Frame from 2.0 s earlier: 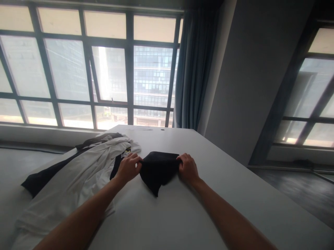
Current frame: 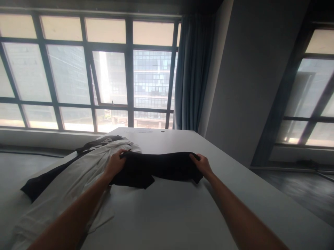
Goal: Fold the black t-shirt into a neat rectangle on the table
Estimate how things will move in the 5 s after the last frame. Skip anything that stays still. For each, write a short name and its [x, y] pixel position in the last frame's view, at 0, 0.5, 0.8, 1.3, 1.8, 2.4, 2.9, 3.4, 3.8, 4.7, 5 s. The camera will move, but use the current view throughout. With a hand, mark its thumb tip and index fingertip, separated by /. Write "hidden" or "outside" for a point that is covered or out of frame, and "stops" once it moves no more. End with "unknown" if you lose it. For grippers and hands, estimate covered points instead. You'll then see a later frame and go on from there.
black Nike t-shirt: [158, 167] [159, 169] [158, 168] [167, 172] [159, 168] [160, 178] [139, 175] [122, 172] [125, 170] [143, 166] [156, 175]
left hand: [125, 158]/[129, 153] [128, 180]/[129, 168] [123, 169]/[130, 163] [149, 188]/[155, 191] [138, 163]/[137, 159] [156, 173]/[155, 168] unknown
right hand: [190, 156]/[192, 159] [192, 156]/[194, 162] [192, 154]/[194, 163] [174, 171]/[170, 158] [172, 169]/[171, 169] [160, 179]/[153, 174] [177, 163]/[174, 161] [177, 173]/[175, 171] [177, 173]/[175, 173] [162, 182]/[158, 183] [188, 175]/[183, 176]

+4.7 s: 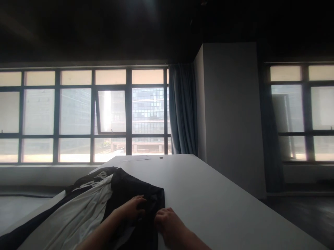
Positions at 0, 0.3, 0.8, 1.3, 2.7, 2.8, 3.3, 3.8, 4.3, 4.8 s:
black Nike t-shirt: [137, 205] [152, 218] [157, 215] [162, 205] [159, 219] [160, 214] [158, 201] [158, 199] [159, 203] [166, 200]
left hand: [143, 214]/[146, 201] [144, 213]/[146, 199] [143, 210]/[141, 199] [145, 199]/[144, 188] [145, 190]/[144, 184] unknown
right hand: [159, 228]/[153, 230] [188, 214]/[183, 216] [179, 200]/[175, 195] [180, 179]/[179, 181] [171, 195]/[174, 187] [172, 193]/[174, 186] [174, 181]/[174, 182] [167, 211]/[168, 203] [177, 205]/[172, 198] unknown

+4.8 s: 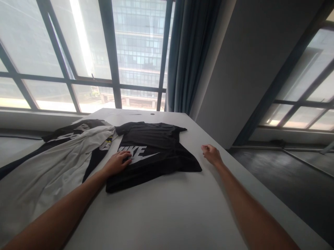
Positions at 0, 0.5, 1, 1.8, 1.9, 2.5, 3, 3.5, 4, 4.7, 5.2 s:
black Nike t-shirt: [151, 153] [153, 151] [152, 150] [151, 152] [151, 152] [152, 150] [151, 151] [151, 153] [150, 154] [152, 159] [150, 167]
left hand: [131, 160]/[132, 156] [131, 160]/[133, 157] [131, 160]/[132, 156] [130, 160]/[132, 156] [130, 160]/[132, 156] [131, 158]/[132, 155] [131, 158]/[132, 154] [129, 161]/[131, 158] [130, 160]/[131, 158] [124, 179]/[129, 161] [119, 190]/[129, 168]

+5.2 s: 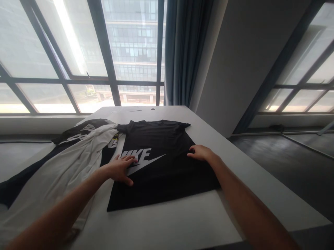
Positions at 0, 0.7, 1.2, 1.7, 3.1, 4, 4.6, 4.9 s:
black Nike t-shirt: [158, 160] [157, 157] [159, 155] [169, 153] [165, 154] [166, 153] stops
left hand: [133, 181]/[138, 162] [125, 126]/[124, 130] unknown
right hand: [187, 156]/[188, 151] [184, 136]/[184, 135] stops

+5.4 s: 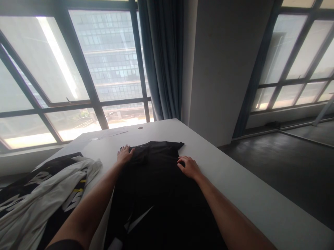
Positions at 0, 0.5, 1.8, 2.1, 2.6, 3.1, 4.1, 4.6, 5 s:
black Nike t-shirt: [158, 194] [158, 194] [155, 202] [149, 202] [146, 204] [145, 204] [145, 196] [145, 201] [144, 185]
left hand: [134, 149]/[131, 146] [132, 152]/[129, 148] [130, 180]/[130, 171] [129, 178]/[129, 171] [127, 175]/[127, 167] [123, 172]/[125, 167] [128, 174]/[127, 167] [122, 170]/[123, 165] [121, 169]/[125, 167]

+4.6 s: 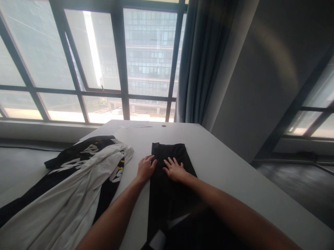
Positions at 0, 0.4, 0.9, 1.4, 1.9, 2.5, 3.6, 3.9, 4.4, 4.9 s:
black Nike t-shirt: [174, 194] [171, 180] [170, 172] [175, 178] [180, 187] [183, 200] [181, 207] [179, 207] [180, 206] [180, 209]
left hand: [156, 161]/[155, 156] [156, 159]/[157, 158] [157, 163]/[156, 161] [148, 197]/[145, 183] [152, 216]/[154, 209] [165, 232]/[161, 225] outside/[168, 239] outside/[170, 224] [144, 234]/[157, 216] [151, 229]/[161, 218]
right hand: [162, 168]/[164, 161] [163, 151]/[164, 147] [179, 166]/[185, 160] [210, 190]/[208, 183] [213, 212]/[211, 197] [198, 206]/[205, 219] [190, 204]/[187, 185] [180, 224]/[176, 199] [208, 207]/[197, 192] [212, 225]/[202, 217]

